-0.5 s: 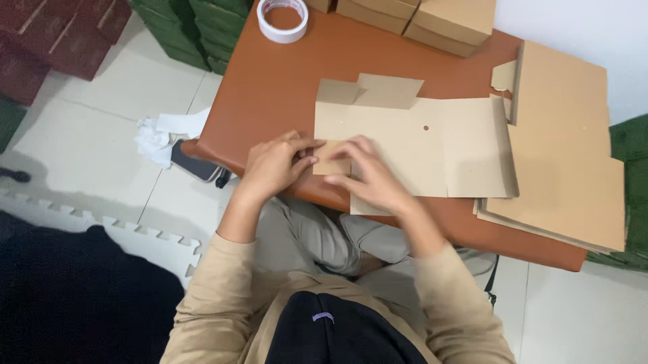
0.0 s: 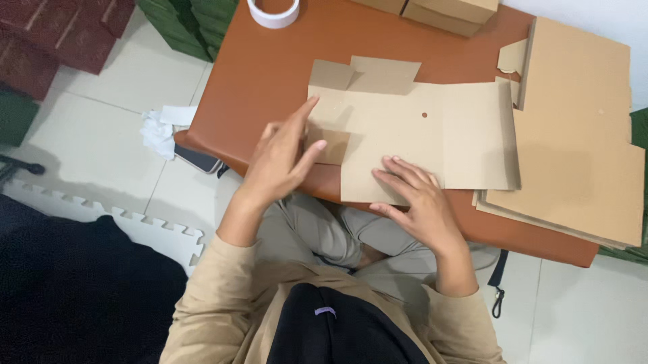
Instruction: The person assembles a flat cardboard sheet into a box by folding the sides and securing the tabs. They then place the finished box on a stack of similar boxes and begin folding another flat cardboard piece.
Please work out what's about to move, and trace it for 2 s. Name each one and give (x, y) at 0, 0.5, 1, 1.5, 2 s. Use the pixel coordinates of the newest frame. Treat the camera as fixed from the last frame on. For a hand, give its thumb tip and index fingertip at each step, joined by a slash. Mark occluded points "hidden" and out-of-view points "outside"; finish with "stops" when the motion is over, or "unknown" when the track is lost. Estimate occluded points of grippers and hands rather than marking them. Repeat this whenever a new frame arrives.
left hand: (320, 147)/(318, 99) (348, 177)/(340, 161) (344, 156)/(347, 145) (337, 146)/(341, 125) (365, 157)/(360, 145)
right hand: (373, 206)/(374, 174) (389, 167)/(389, 156) (390, 177)/(393, 161) (343, 178)/(340, 164) (405, 199)/(427, 163)

